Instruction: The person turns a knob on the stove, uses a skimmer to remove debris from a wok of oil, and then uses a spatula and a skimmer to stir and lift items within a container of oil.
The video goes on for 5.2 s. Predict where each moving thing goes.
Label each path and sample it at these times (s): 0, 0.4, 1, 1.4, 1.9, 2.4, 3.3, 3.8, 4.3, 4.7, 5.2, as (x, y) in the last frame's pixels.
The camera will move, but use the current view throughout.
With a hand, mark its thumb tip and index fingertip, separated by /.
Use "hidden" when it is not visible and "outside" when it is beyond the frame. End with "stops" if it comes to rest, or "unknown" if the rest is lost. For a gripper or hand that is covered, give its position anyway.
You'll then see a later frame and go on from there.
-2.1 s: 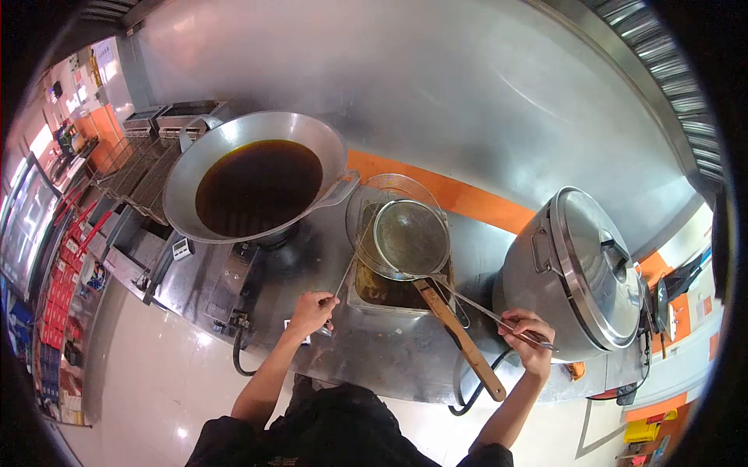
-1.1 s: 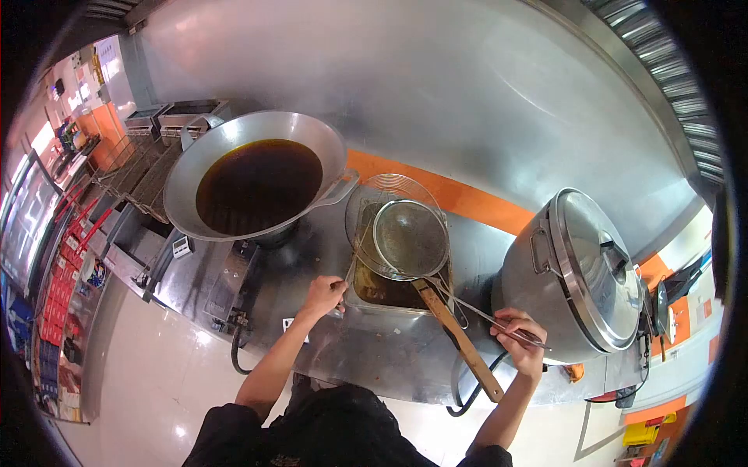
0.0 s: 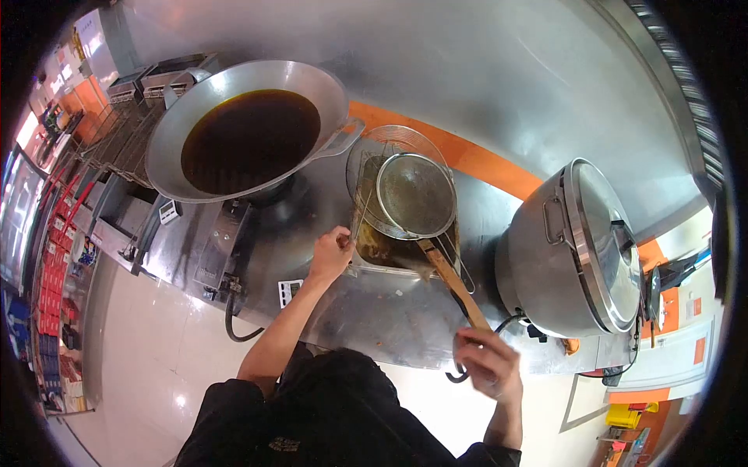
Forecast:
slotted metal spatula with brown handle: (458, 306) (477, 277) (460, 274) (394, 326) (398, 352) (422, 315) (261, 118) (252, 134) (248, 140) (248, 136) (232, 129)
left hand: (352, 240)/(348, 232) (354, 242)/(349, 235) (341, 246)/(335, 241) (345, 277)/(326, 253) (324, 291)/(312, 268) (260, 296)/(259, 283) (171, 266)/(169, 281) stops
right hand: (461, 357)/(463, 347) (521, 297)/(523, 286) (488, 312)/(493, 300) (398, 374)/(393, 365) (392, 405)/(389, 398) (448, 375)/(462, 364) (281, 83)/(294, 86) (269, 98)/(282, 99) (265, 128)/(269, 123) (265, 130)/(266, 123) (248, 125)/(248, 116)

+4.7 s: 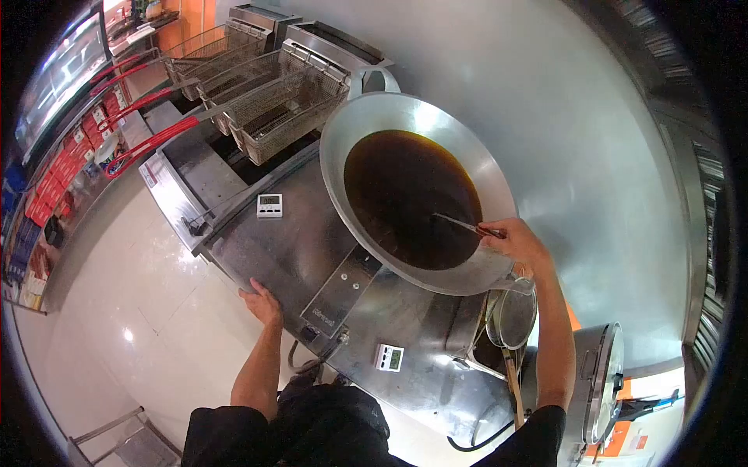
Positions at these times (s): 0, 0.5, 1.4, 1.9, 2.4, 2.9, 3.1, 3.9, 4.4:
slotted metal spatula with brown handle: (458, 223) (443, 202) (424, 179) (422, 176) (448, 196) (482, 260) (474, 255) (424, 182) (428, 166)
right hand: (486, 237)/(481, 223) (472, 218)/(466, 202) (456, 203)/(453, 185) (457, 197)/(456, 182) (492, 209)/(488, 201) (528, 264)/(520, 256) (514, 259)/(506, 252) (457, 189)/(456, 189) (451, 185)/(455, 179)

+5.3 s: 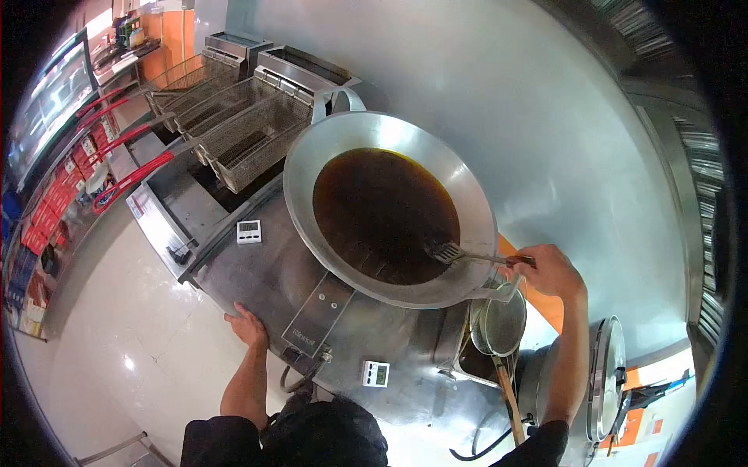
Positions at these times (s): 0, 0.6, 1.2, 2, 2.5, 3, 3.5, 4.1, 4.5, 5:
slotted metal spatula with brown handle: (484, 257) (440, 221) (408, 179) (469, 245) (443, 242) (438, 244) (436, 240) (444, 252) (424, 234) (418, 215)
right hand: (521, 263)/(518, 257) (463, 229)/(461, 223) (439, 198)/(435, 181) (517, 247)/(510, 238) (478, 248)/(471, 239) (477, 252)/(468, 239) (469, 249)/(463, 233) (480, 260)/(474, 246) (451, 245)/(446, 233) (451, 227)/(446, 214)

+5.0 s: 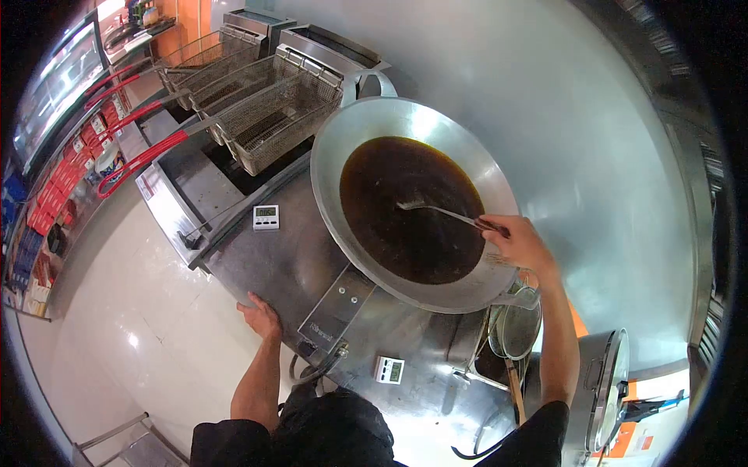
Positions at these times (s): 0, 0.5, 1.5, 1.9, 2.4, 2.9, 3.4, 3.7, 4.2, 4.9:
slotted metal spatula with brown handle: (453, 215) (496, 264) (454, 227) (481, 256) (464, 246) (448, 222) (470, 226) (499, 270) (466, 263) (442, 211)
right hand: (487, 231)/(482, 217) (541, 278)/(534, 262) (489, 240)/(484, 225) (523, 262)/(516, 252) (497, 252)/(489, 241) (470, 233)/(468, 224) (509, 261)/(511, 242) (543, 290)/(538, 276) (499, 269)/(497, 262) (459, 218)/(460, 212)

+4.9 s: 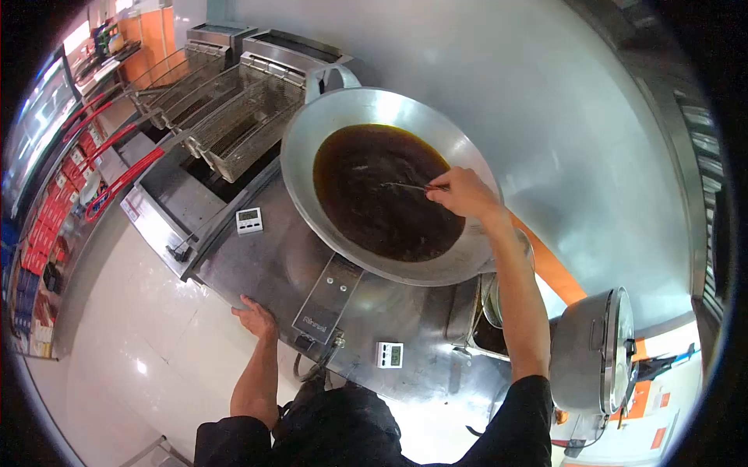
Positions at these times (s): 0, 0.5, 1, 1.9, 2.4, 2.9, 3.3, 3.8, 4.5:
slotted metal spatula with brown handle: (414, 187) (462, 212) (459, 235) (435, 207) (445, 227) (414, 193) (422, 200) (413, 212) (417, 198)
right hand: (430, 191)/(432, 186) (500, 230)/(498, 219) (490, 240)/(486, 230) (462, 211)/(459, 203) (476, 220)/(474, 218) (428, 187)/(436, 189) (446, 191)/(457, 194) (437, 191)/(445, 203) (419, 178)/(421, 186)

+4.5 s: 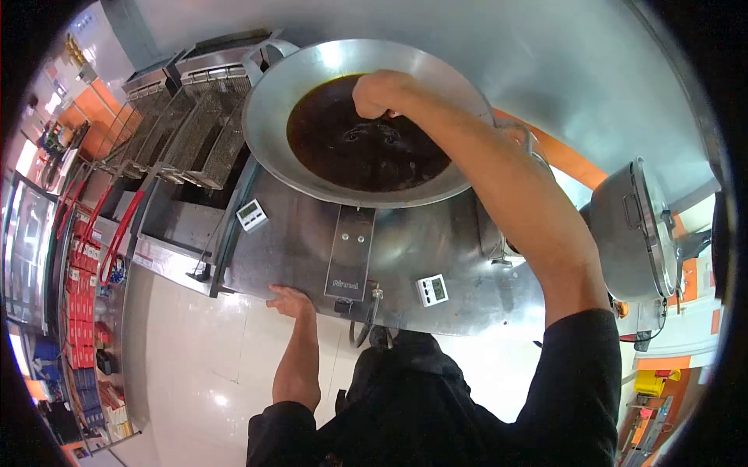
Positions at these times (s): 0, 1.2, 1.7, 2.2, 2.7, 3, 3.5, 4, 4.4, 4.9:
slotted metal spatula with brown handle: (386, 119) (368, 106) (370, 104) (392, 133) (394, 129) (384, 118) (385, 107) (389, 128) (395, 120) (392, 107)
right hand: (378, 99)/(384, 107) (367, 85)/(375, 97) (368, 86)/(365, 85) (427, 93)/(444, 104) (406, 107)/(421, 113) (397, 96)/(409, 101) (392, 90)/(405, 96) (411, 103)/(431, 109) (392, 101)/(401, 106) (416, 88)/(429, 87)

